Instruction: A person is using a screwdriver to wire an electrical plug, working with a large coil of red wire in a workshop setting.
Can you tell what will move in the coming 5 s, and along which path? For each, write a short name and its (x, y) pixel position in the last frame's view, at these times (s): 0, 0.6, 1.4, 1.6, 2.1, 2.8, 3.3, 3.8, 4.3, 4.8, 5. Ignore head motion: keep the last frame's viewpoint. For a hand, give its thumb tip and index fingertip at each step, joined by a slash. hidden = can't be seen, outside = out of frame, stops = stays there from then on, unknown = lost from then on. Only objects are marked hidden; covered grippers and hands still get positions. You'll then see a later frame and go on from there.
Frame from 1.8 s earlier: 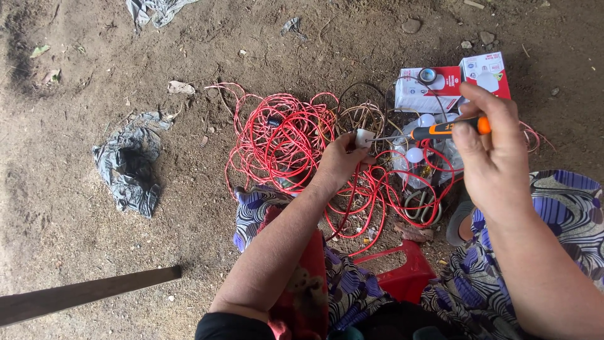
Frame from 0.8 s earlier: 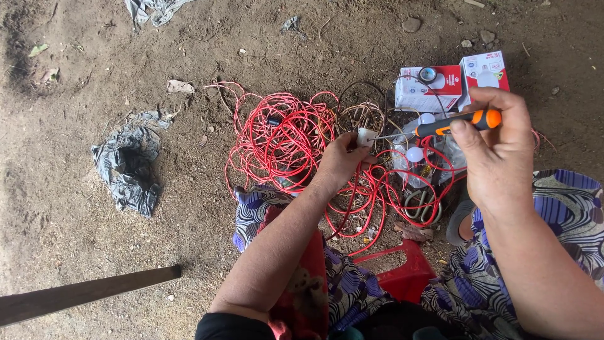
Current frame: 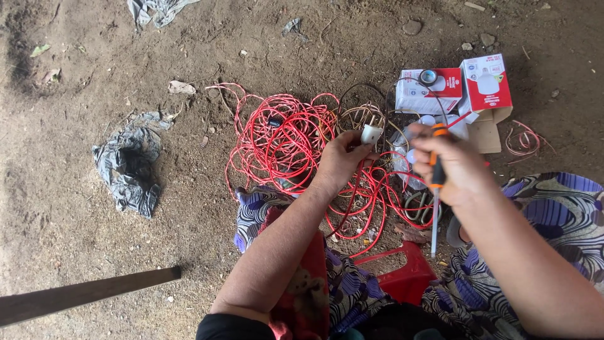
orange and black screwdriver: (438, 181) (415, 188) (421, 163) (443, 124) (450, 134) (438, 138) (426, 141) (429, 149) (425, 144) stops
white electrical plug: (372, 134) (388, 143) (377, 138) (371, 137) (367, 135) (366, 134) (364, 136) (366, 137) (364, 137) stops
left hand: (369, 145)/(367, 136) (372, 151)/(380, 145) (372, 149)/(375, 139) (368, 147)/(371, 138) (367, 143)/(369, 138) (366, 142)/(367, 137) (365, 145)/(365, 139) stops
right hand: (421, 140)/(419, 125) (403, 148)/(398, 145) (437, 121)/(413, 120) (499, 98)/(460, 110) (494, 126)/(484, 119) (465, 135)/(463, 125) (432, 150)/(471, 114) (436, 150)/(460, 130) (439, 156)/(452, 139) (447, 142)/(447, 136) (456, 137)/(462, 132)

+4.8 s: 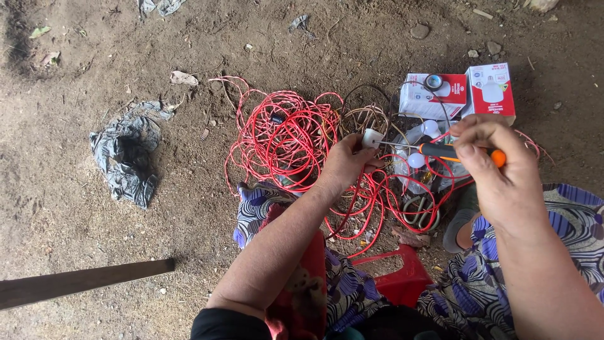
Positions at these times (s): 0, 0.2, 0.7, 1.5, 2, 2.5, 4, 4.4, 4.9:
orange and black screwdriver: (441, 151) (442, 148) (445, 140) (447, 142) (453, 183) (412, 193) (404, 189) (459, 141) (467, 139)
white electrical plug: (372, 139) (371, 139) (373, 139) (376, 140) (382, 138) (400, 145) (397, 143) (377, 132) (376, 129)
left hand: (374, 150)/(373, 142) (371, 149)/(371, 142) (374, 150)/(374, 143) (376, 152)/(375, 143) (379, 146)/(380, 138) (386, 155)/(396, 141) (392, 153)/(393, 138) (375, 142)/(377, 133) (375, 139)/(378, 134)
right hand: (464, 147)/(463, 141) (472, 142)/(477, 138) (465, 151)/(483, 127) (463, 154)/(485, 126) (453, 133)/(450, 134) (415, 156)/(409, 148) (404, 150)/(401, 140) (514, 115)/(486, 120) (515, 135)/(505, 126)

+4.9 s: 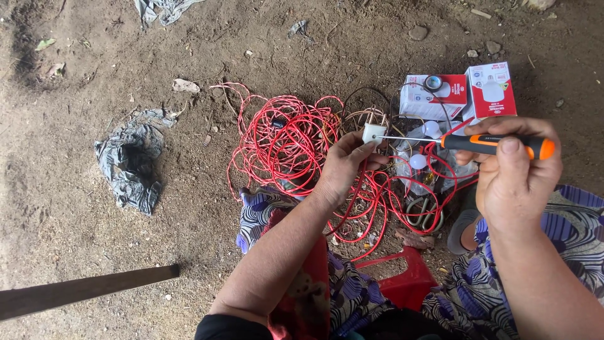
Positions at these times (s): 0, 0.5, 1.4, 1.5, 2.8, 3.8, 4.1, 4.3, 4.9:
orange and black screwdriver: (462, 143) (456, 142) (443, 150) (445, 148) (442, 153) (447, 146) stops
right hand: (509, 138)/(500, 129) (496, 139)/(492, 129) (448, 159)/(489, 136) (451, 158)/(484, 135) (458, 155)/(469, 144) (469, 152)/(498, 120) (468, 159)/(495, 136) (472, 141)/(502, 128) (463, 145)/(489, 124)

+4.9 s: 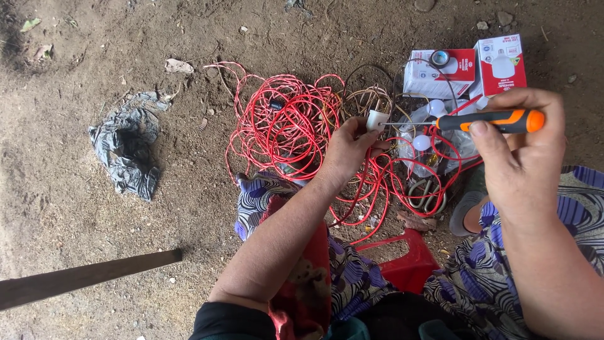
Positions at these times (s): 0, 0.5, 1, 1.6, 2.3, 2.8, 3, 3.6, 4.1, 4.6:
orange and black screwdriver: (460, 123) (463, 125) (463, 126) (464, 128) (492, 140) (415, 173) (411, 175) (408, 177) (410, 175) (485, 116)
white electrical plug: (377, 121) (377, 121) (378, 123) (378, 124) (382, 122) (395, 121) (405, 135) (405, 137) (403, 135) (370, 108)
left hand: (376, 131)/(376, 126) (375, 133)/(376, 127) (376, 133)/(376, 127) (377, 134)/(377, 128) (378, 131)/(381, 124) (390, 136)/(388, 117) (394, 148)/(401, 127) (394, 154)/(396, 134) (394, 149)/(397, 133) (368, 119)/(373, 110)
right hand: (476, 125)/(507, 102) (482, 140)/(520, 93) (473, 133)/(518, 104) (477, 131)/(513, 108) (510, 113)/(517, 114) (414, 142)/(402, 120) (414, 144)/(405, 128) (414, 150)/(407, 132) (417, 147)/(404, 125) (543, 86)/(506, 96)

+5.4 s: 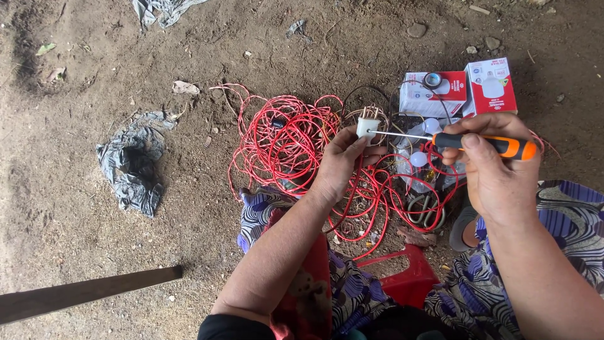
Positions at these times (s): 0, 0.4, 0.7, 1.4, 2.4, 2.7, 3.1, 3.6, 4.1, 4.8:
white electrical plug: (367, 128) (366, 128) (367, 128) (366, 128) (364, 127) (364, 128) (366, 130) (374, 137) stops
left hand: (365, 138)/(369, 132) (365, 137)/(370, 131) (366, 137)/(370, 130) (365, 138)/(369, 132) (363, 136)/(369, 131) (362, 137)/(368, 131) (366, 139)/(367, 131) (371, 145)/(373, 137) stops
right hand: (467, 136)/(468, 127) (464, 137)/(467, 130) (463, 139)/(465, 130) (457, 144)/(456, 133) (458, 136)/(472, 122) (456, 136)/(471, 122) (442, 151)/(460, 131) (462, 148)/(466, 131) (449, 156)/(472, 138) (463, 157)/(483, 137)

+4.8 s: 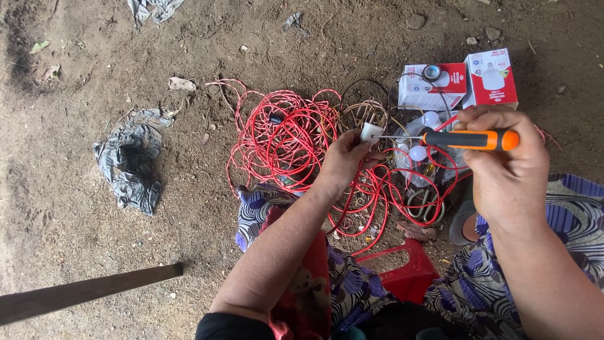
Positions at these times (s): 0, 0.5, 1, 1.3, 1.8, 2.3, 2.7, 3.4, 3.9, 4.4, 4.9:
orange and black screwdriver: (445, 139) (449, 140) (447, 139) (453, 135) (444, 144) (444, 142) (435, 176) (402, 186) (398, 187) stops
white electrical plug: (371, 133) (373, 135) (371, 134) (375, 135) (375, 135) (372, 135) (379, 134) (392, 150) stops
left hand: (370, 143)/(371, 135) (371, 145)/(372, 137) (370, 144)/(371, 136) (372, 146)/(374, 139) (372, 146)/(375, 139) (363, 137)/(369, 134) (374, 139)/(376, 133) (388, 165)/(387, 139) (388, 165)/(388, 144) (389, 164)/(391, 145) (387, 161)/(384, 143)
right hand: (461, 151)/(481, 129) (465, 139)/(506, 121) (470, 163)/(481, 122) (466, 132)/(505, 109) (446, 153)/(464, 133) (454, 156)/(468, 139) (432, 141)/(432, 131) (401, 164)/(397, 148) (398, 160)/(395, 145) (398, 161)/(396, 147) (393, 158)/(392, 143)

